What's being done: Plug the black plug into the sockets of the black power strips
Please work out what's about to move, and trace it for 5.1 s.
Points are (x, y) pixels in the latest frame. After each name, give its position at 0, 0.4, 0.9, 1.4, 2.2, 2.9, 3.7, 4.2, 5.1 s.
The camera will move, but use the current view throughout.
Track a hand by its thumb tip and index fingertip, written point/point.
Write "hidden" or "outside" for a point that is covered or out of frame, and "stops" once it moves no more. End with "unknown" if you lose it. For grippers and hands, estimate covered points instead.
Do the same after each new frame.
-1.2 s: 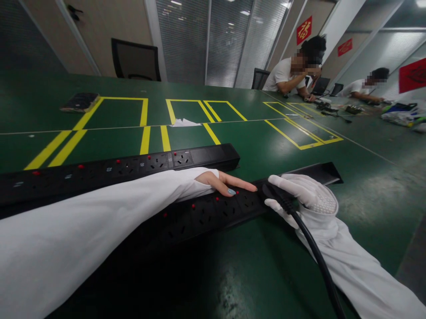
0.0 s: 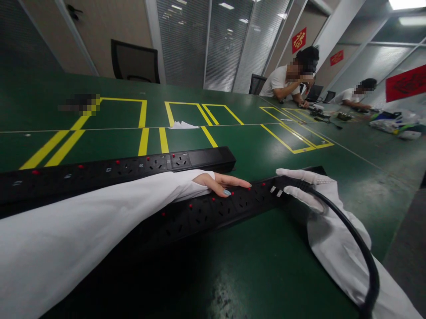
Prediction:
left hand: (227, 198)/(250, 187) (226, 198)/(253, 185) (242, 194)/(264, 182) stops
right hand: (285, 185)/(282, 170) (283, 187)/(283, 172) (281, 187)/(282, 176) (279, 187)/(281, 175) (279, 188)/(280, 174) (284, 185)/(285, 173) (281, 188)/(284, 176) (277, 190)/(276, 176) (275, 189)/(279, 180)

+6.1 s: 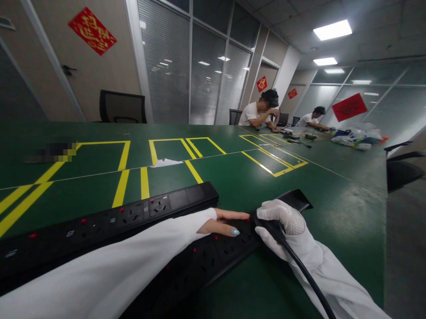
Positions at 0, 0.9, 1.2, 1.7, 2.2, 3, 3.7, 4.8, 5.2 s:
left hand: (237, 234)/(248, 214) (242, 236)/(252, 214) (242, 236)/(251, 215) (242, 238)/(253, 215) (242, 245)/(254, 216) stops

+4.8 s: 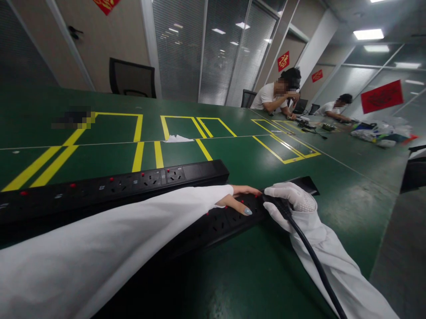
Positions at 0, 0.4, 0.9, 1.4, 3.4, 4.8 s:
black plug with thick cord: (274, 201) (273, 199) (273, 201) (274, 200) hidden (280, 192)
left hand: (250, 214)/(262, 194) (249, 213)/(261, 194) (249, 214)/(261, 194) (250, 215)/(261, 194) (250, 214)/(262, 194) (265, 212)/(275, 191)

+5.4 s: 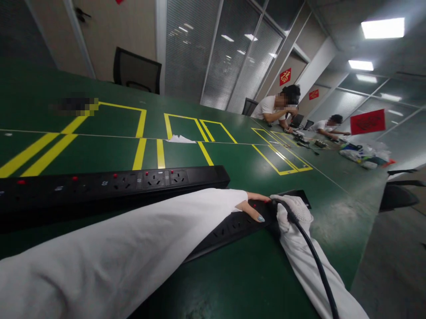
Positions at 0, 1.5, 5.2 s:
right hand: (279, 203)/(273, 195) (268, 204)/(276, 198) unknown

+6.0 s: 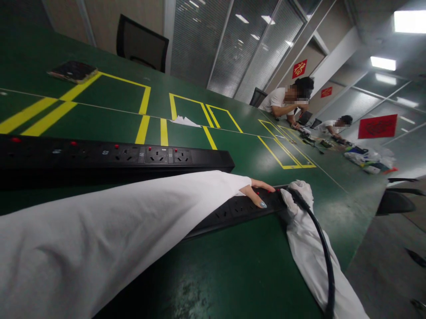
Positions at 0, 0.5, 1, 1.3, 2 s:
left hand: (263, 207)/(275, 191) (274, 208)/(282, 187) (279, 205)/(285, 188) stops

